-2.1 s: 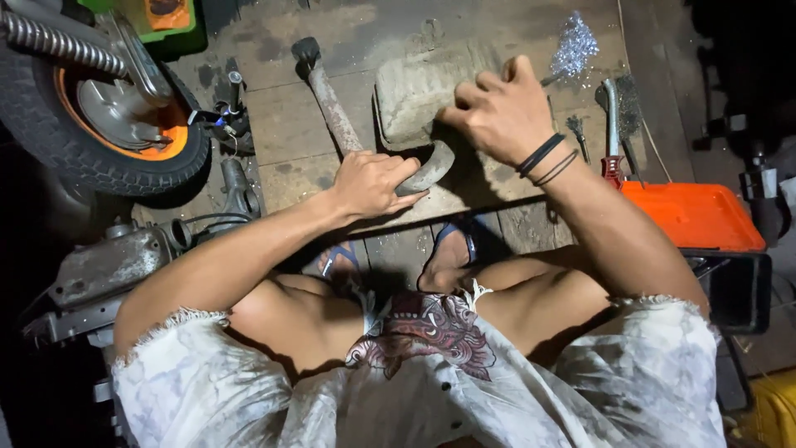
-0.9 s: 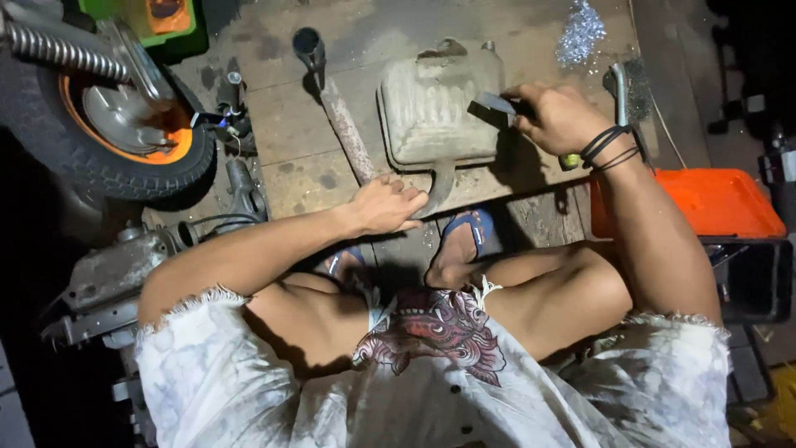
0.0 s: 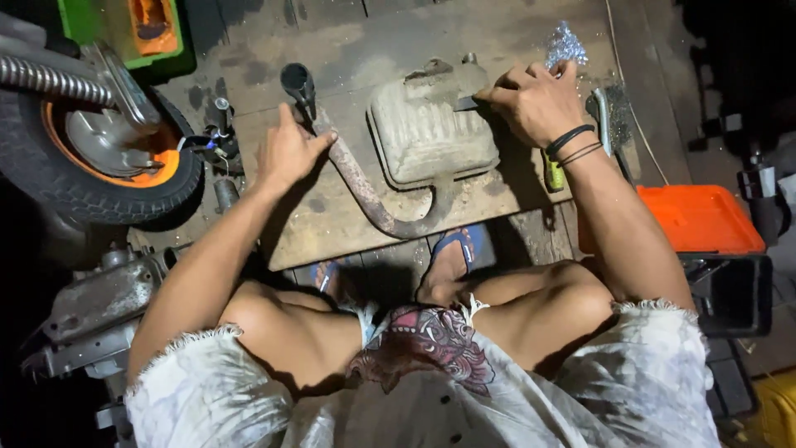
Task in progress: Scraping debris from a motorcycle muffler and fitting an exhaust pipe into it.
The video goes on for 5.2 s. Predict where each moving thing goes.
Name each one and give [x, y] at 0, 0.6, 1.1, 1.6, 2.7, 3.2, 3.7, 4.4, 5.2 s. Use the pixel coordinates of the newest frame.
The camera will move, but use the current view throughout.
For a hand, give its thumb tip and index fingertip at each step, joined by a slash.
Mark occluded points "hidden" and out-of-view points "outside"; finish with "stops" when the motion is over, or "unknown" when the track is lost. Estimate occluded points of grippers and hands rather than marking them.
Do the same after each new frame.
flat metal scraper blade: [470, 102] [440, 102] [432, 103] [431, 90] [416, 97] [424, 102] [451, 106] [424, 108] [452, 108]
left hand: [331, 134]/[295, 124] [332, 137]/[307, 114] [333, 134]/[307, 116] [332, 131]/[304, 111] [332, 129]/[303, 108] [332, 128]/[302, 111] [332, 129]/[305, 109] [331, 127]/[305, 108] [326, 114]/[307, 99]
right hand: [502, 101]/[485, 90] [472, 101]/[454, 91] [463, 101]/[449, 89] [466, 95]/[448, 81] [450, 97]/[433, 85] [461, 99]/[442, 89] [477, 110]/[468, 103] [458, 110]/[439, 100] [477, 112]/[472, 92]

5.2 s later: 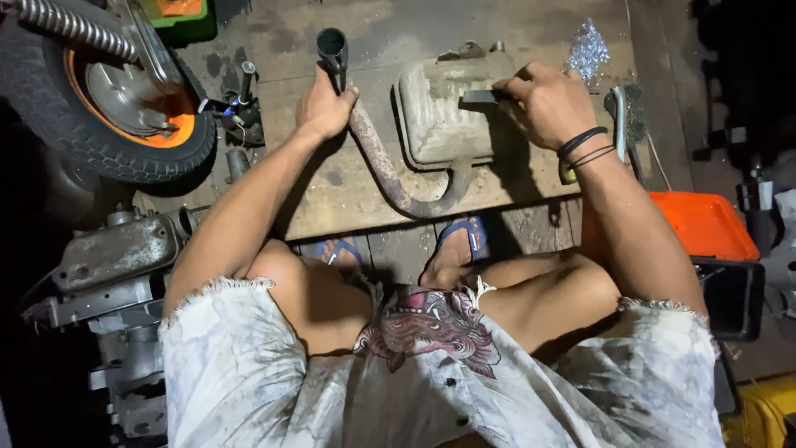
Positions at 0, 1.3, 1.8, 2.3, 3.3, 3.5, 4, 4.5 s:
metal muffler with curved rusty pipe: [448, 122] [445, 88] [447, 83] [446, 83] [441, 79] stops
flat metal scraper blade: [481, 97] [501, 113] [501, 114] [495, 115] [485, 133] stops
left hand: [351, 93]/[332, 77] [366, 167]/[364, 148] [360, 163]/[358, 144] [359, 166]/[357, 144] [367, 171]/[358, 151] [370, 173]/[361, 155] [381, 181]/[374, 158] [382, 185]/[379, 166]
right hand: [506, 103]/[503, 83] [536, 106]/[522, 98] [525, 114]/[519, 102] [518, 116]/[510, 106] [504, 135]/[498, 122] [506, 134]/[502, 125] [501, 148]/[505, 141] [501, 147]/[511, 142]

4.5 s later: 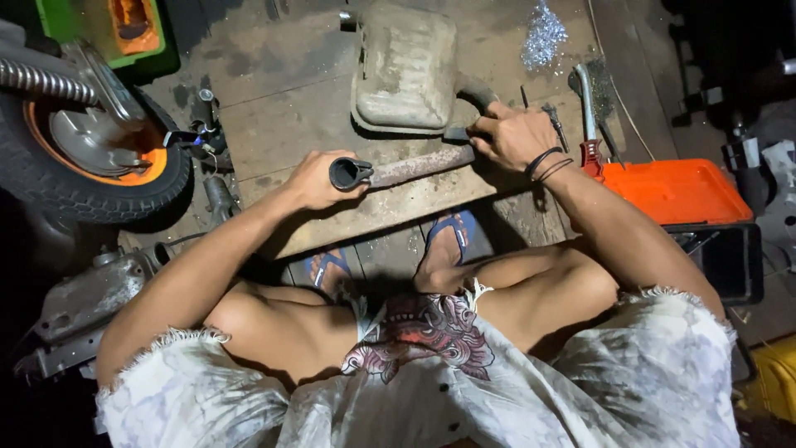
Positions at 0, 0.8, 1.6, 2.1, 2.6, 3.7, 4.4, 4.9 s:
flat metal scraper blade: [458, 133] [445, 136] [441, 139] [462, 130] [451, 133] [444, 134] [447, 135] [422, 137]
right hand: [478, 140]/[487, 133] [465, 138]/[470, 133] [456, 138]/[463, 134] [476, 128]/[493, 129] [468, 136]/[485, 134] [454, 135]/[475, 135] [459, 133]/[483, 135] [437, 134]/[462, 138]

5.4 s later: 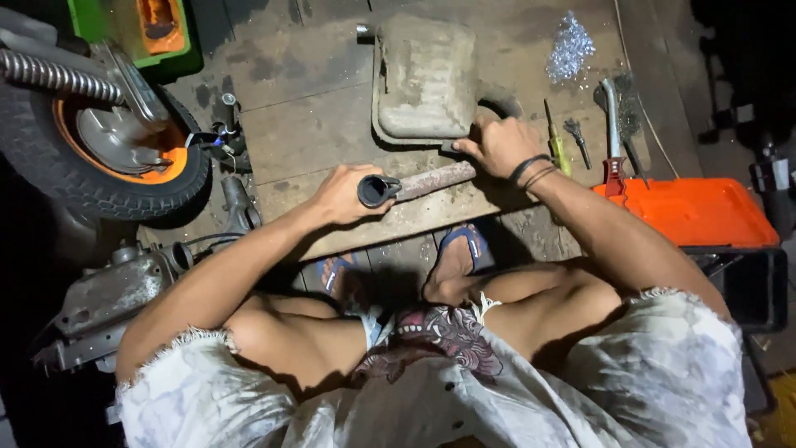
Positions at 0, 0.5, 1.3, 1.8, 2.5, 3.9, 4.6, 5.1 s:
metal muffler with curved rusty pipe: [424, 87] [423, 90] [415, 90] stops
flat metal scraper blade: [448, 147] [429, 148] [400, 150] [447, 142] [485, 122] [408, 141] [491, 119] [473, 126]
left hand: [390, 208]/[383, 190] [393, 209]/[386, 191] [403, 209]/[391, 194] [407, 212]/[395, 194] [409, 209]/[393, 194] [406, 207]/[393, 192] [378, 200]/[368, 187] [372, 194]/[364, 186]
right hand: [455, 144]/[482, 140] [438, 143]/[466, 133] [409, 142]/[433, 132] [460, 148]/[475, 138] [508, 129]/[509, 122] [423, 152]/[429, 144] [519, 125]/[514, 111] [497, 121]/[492, 111]

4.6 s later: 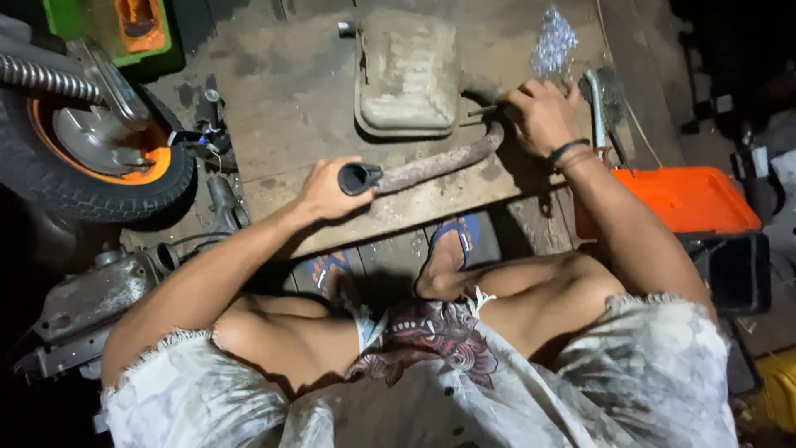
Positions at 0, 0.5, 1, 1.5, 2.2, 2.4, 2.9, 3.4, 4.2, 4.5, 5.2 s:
flat metal scraper blade: [483, 111] [466, 118] [465, 123] [466, 121] [460, 118] [458, 117] [467, 106] [454, 118] [452, 121] [434, 141] [453, 121]
left hand: [372, 194]/[361, 182] [366, 188]/[358, 180] [372, 197]/[359, 181] [384, 199]/[370, 186] [387, 193]/[375, 181] [389, 193]/[375, 184] [355, 183]/[347, 173] [339, 174]/[332, 164] [350, 183]/[340, 173] [356, 191]/[343, 175] [345, 185]/[334, 169]
right hand: [511, 116]/[506, 103] [490, 113]/[484, 103] [491, 119]/[485, 114] [492, 117]/[481, 111] [484, 119]/[480, 107] [482, 121]/[478, 108] [502, 106]/[491, 96] [485, 114]/[475, 107] [480, 120]/[467, 106] [462, 131]/[456, 129] [469, 130]/[466, 121]

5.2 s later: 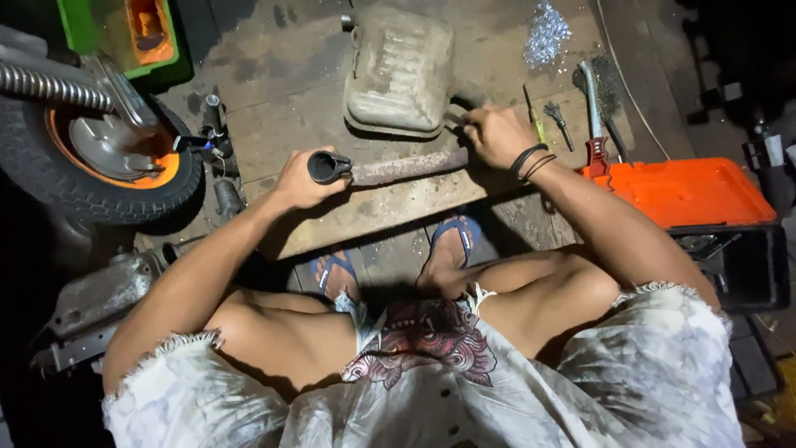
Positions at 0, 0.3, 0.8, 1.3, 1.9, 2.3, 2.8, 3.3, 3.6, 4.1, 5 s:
flat metal scraper blade: [454, 118] [450, 120] [453, 105] [456, 118] [448, 132] [454, 126] [452, 127] [454, 119] [451, 122] [493, 88] [469, 89]
left hand: [347, 185]/[336, 169] [350, 187]/[339, 170] [349, 188]/[338, 172] [352, 188]/[340, 172] [349, 185]/[338, 168] [349, 188]/[341, 169] [349, 187]/[341, 170] [362, 195]/[350, 179] [376, 197]/[362, 182] [359, 186]/[353, 176] [367, 179]/[370, 167]
right hand: [469, 127]/[467, 118] [467, 137]/[469, 132] [469, 126]/[464, 112] [469, 133]/[469, 125] [465, 141]/[459, 132] [468, 135]/[464, 128] [465, 134]/[462, 128] [466, 132]/[470, 133] [466, 131]/[466, 131] [516, 110]/[504, 87] [490, 98]/[486, 85]

